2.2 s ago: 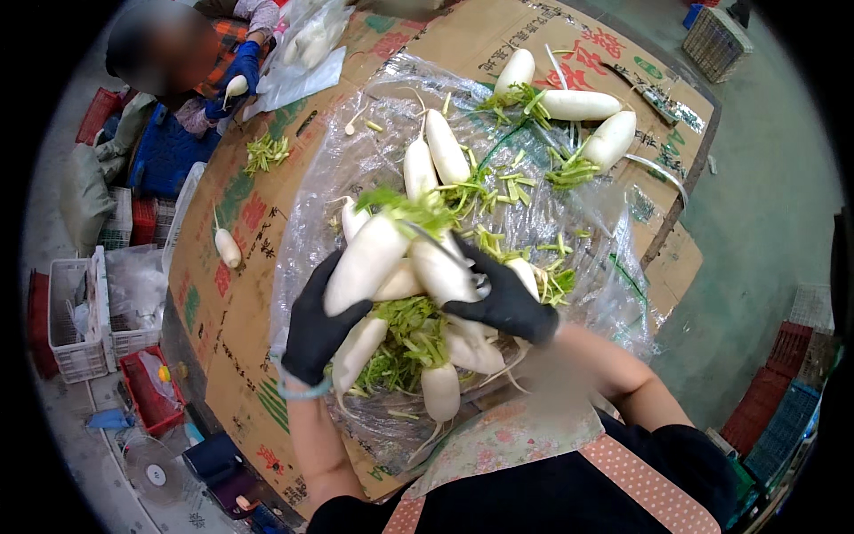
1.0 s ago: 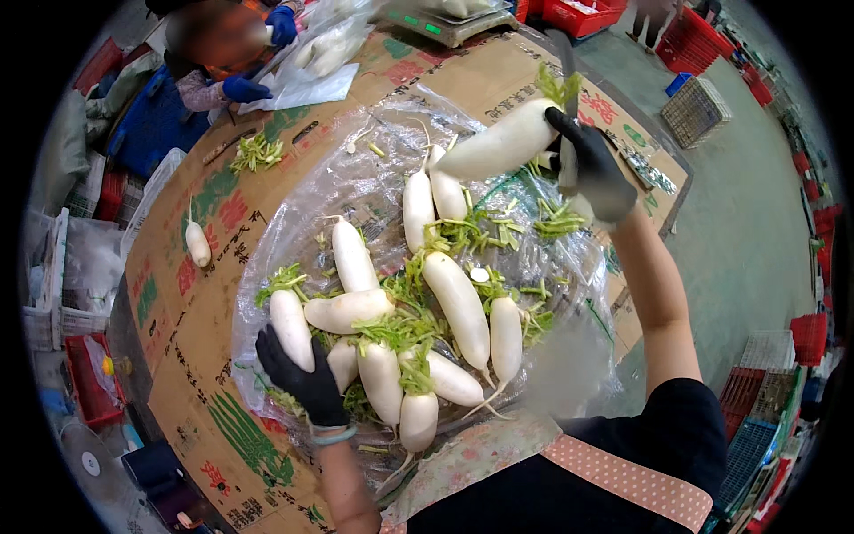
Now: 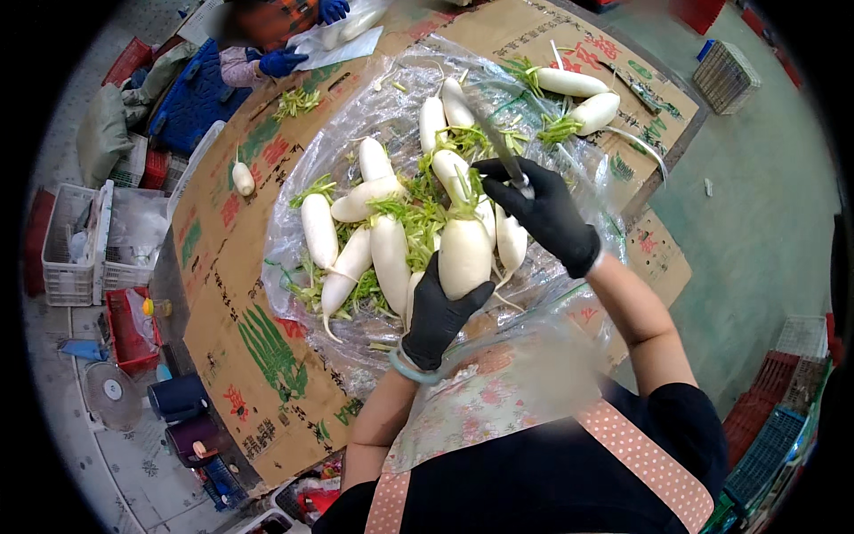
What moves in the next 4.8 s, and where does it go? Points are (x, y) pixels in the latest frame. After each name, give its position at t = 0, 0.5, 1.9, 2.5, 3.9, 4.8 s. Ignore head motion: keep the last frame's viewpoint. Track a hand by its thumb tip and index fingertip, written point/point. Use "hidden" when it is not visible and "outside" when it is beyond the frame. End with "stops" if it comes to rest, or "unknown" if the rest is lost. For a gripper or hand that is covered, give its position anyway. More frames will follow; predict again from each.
curved knife: (502, 150) (462, 242) hidden (413, 183) (458, 207) (532, 186)
white radish: (464, 258) (464, 272) (331, 58) stops
white radish: (456, 103) (456, 103) (461, 118) (432, 209) (449, 246) (340, 106)
left hand: (490, 285)/(466, 251) (487, 296)/(457, 252) (428, 188)/(432, 169) (459, 224)/(431, 197) (461, 281)/(455, 258) (376, 142)/(363, 111)
right hand: (488, 192)/(484, 177) (503, 247)/(491, 226) (491, 141)/(472, 133) (458, 184)/(443, 163) (487, 218)/(479, 189) (533, 206)/(535, 201)

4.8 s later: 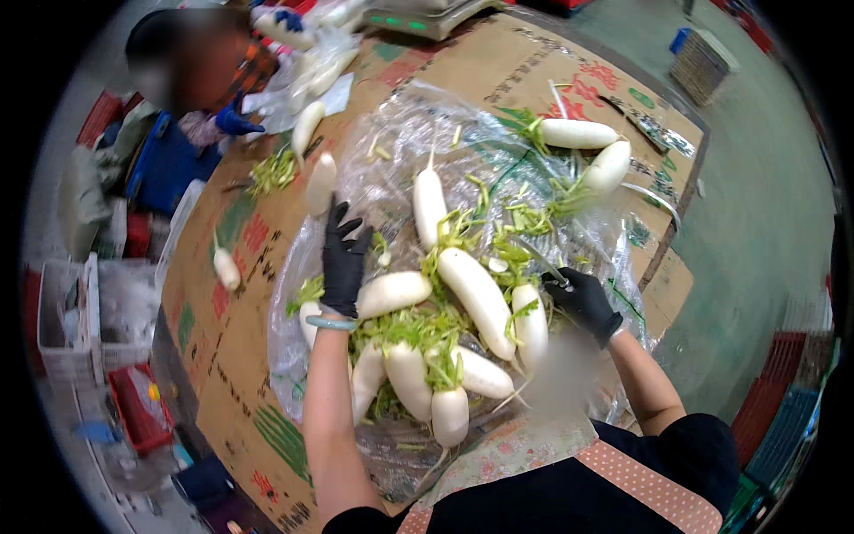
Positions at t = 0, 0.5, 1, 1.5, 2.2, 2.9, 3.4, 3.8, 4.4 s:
curved knife: (544, 263) (556, 275) (403, 321) (547, 257) (533, 249) (507, 235) (495, 299) (495, 296) (540, 125)
white radish: (320, 183) (294, 128) (294, 128) (294, 128) hidden hidden hidden hidden hidden
white radish: (430, 207) (392, 214) (402, 336) (330, 305) (313, 123) stops
white radish: (604, 170) (604, 170) (604, 170) (604, 170) (596, 168) (484, 351) (453, 364) (452, 372) (423, 353)
left hand: (369, 237)/(348, 200) (388, 244)/(376, 208) (427, 370)/(393, 332) (290, 332)/(342, 297) (327, 280)/(349, 260) (498, 392)/(475, 330) (476, 389)/(431, 348) (475, 394)/(436, 353) (437, 369)/(418, 339)
right hand: (549, 288)/(549, 278) (554, 289)/(558, 266) (454, 324)/(439, 301) (553, 266)/(546, 258) (595, 183)/(592, 145) (498, 283)/(491, 272) (512, 317)/(505, 292) (500, 302)/(488, 285) (556, 162)/(551, 145)

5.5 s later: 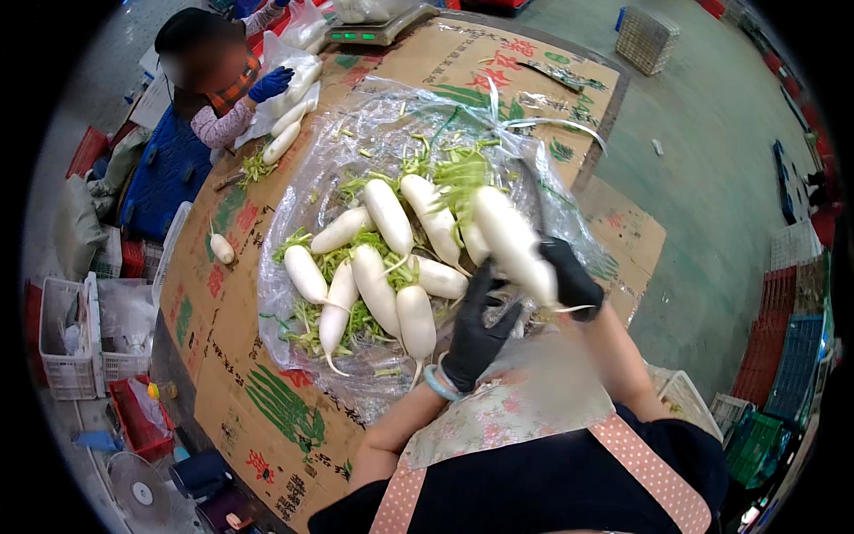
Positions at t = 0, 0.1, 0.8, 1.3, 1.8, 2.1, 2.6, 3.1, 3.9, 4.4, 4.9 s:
curved knife: (536, 207) (526, 207) (450, 213) (393, 220) (443, 193) (459, 176) (420, 165) (404, 179) (377, 207) (451, 172) (436, 175)
long white radish: (432, 218) (432, 218) (432, 218) (432, 218) (432, 218) (432, 218) (432, 219) (432, 221) (377, 232) (325, 245) (346, 225)
white radish: (388, 216) (388, 216) (400, 205) (400, 250) (301, 193) (287, 169) stops
white radish: (514, 244) (594, 272) hidden hidden hidden hidden hidden hidden hidden hidden hidden
white radish: (342, 230) (342, 230) (342, 230) (342, 230) (342, 230) (362, 231) (378, 191) (719, 329) hidden hidden hidden
left hand: (514, 311)/(498, 270) (510, 305)/(503, 268) (426, 213)/(389, 195) (427, 277)/(388, 238) (298, 212)/(311, 203) (351, 255)/(343, 225) (384, 231)/(366, 203) (441, 204)/(434, 207) (404, 241)/(375, 217) (325, 248)/(317, 220) (296, 246)/(318, 217)
right hand: (538, 248)/(516, 245) (611, 282)/(592, 275) (668, 293)/(658, 283) (438, 219)/(428, 209) (464, 202)/(460, 197) (465, 199)/(463, 199) (419, 196)/(411, 188) (700, 320)/(709, 303) (419, 204)/(401, 187) (465, 184)/(468, 185) (419, 215)/(408, 206)

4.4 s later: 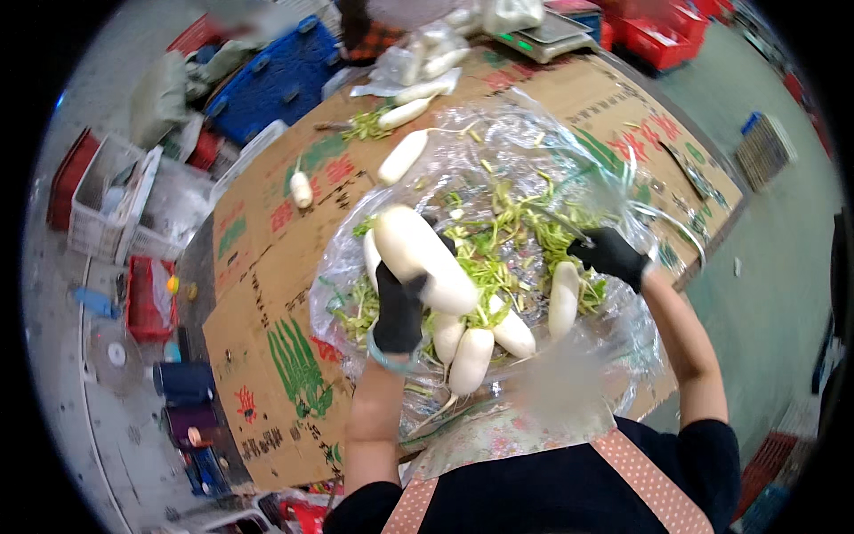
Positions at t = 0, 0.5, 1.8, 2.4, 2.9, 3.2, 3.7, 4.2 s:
curved knife: (563, 227) (558, 236) (545, 200) (573, 250) (512, 258) (520, 268) (531, 282) (547, 276)
long white radish: (424, 260) (449, 243) (370, 187) (378, 168) stops
white radish: (563, 298) (563, 298) (563, 298) (550, 300) (512, 286) (484, 297) (498, 284) (452, 96)
left hand: (424, 264)/(423, 226) (389, 240)/(420, 217) (349, 219)/(374, 203) (563, 295)/(562, 287) (534, 302)/(510, 263) (493, 300)/(498, 275) (493, 274)/(502, 266) (398, 257)/(360, 240)
right hand: (572, 246)/(572, 247) (526, 269)/(517, 252) (544, 232)/(547, 224) (564, 274)/(560, 272) (551, 270)/(542, 248) (585, 262)/(582, 250) (522, 325)/(521, 316) (537, 310)/(528, 304)

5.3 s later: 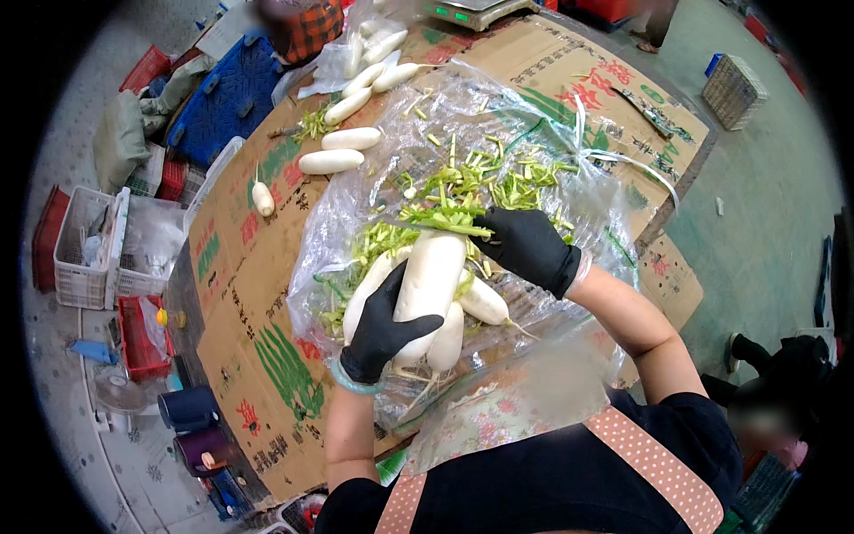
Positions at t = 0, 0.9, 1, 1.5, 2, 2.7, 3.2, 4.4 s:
curved knife: (447, 228) (533, 209) (533, 208) (538, 203) (519, 215) (478, 241) (440, 259) hidden
white radish: (427, 291) (407, 228) (373, 177) (360, 76) stops
white radish: (404, 279) (404, 279) (404, 279) (406, 276) (411, 285) (428, 283) (435, 302) (345, 106)
left hand: (442, 319)/(422, 260) (398, 221)/(396, 205) (361, 184)/(358, 167) (422, 297)/(397, 279) (432, 316)/(416, 289) (446, 314)/(414, 277) (447, 327)/(414, 286) (459, 333)/(433, 318)
right hand: (481, 245)/(480, 231) (530, 235)/(535, 238) (531, 236)/(534, 237) (534, 233)/(536, 230) (525, 259)/(525, 243) (501, 259)/(492, 230) (481, 249)/(470, 231) (512, 306)/(512, 294)

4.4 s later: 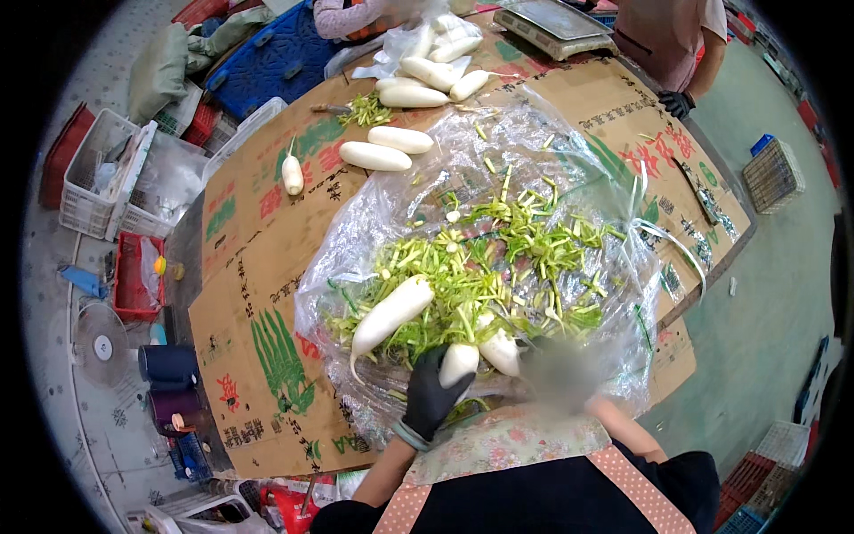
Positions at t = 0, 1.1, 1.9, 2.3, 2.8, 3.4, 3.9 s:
curved knife: hidden (479, 319) (544, 300) (544, 302) (520, 291) (481, 318) (524, 309)
white radish: (459, 363) (472, 344) (387, 263) (349, 222) (300, 166) stops
white radish: (499, 348) (499, 348) (499, 348) (499, 348) (480, 337) (488, 348) (444, 301)
left hand: (468, 370)/(446, 348) (489, 363)/(463, 320) (358, 261)/(386, 246) (437, 287)/(452, 274) (497, 333)/(483, 309) (503, 371)/(488, 325) (392, 304)/(429, 273)
right hand: (526, 356)/(528, 343) (514, 330)/(517, 314) (551, 326)/(550, 318) (540, 333)/(537, 325) (510, 328)/(504, 322) (525, 322)/(518, 303) (506, 345)/(499, 316)

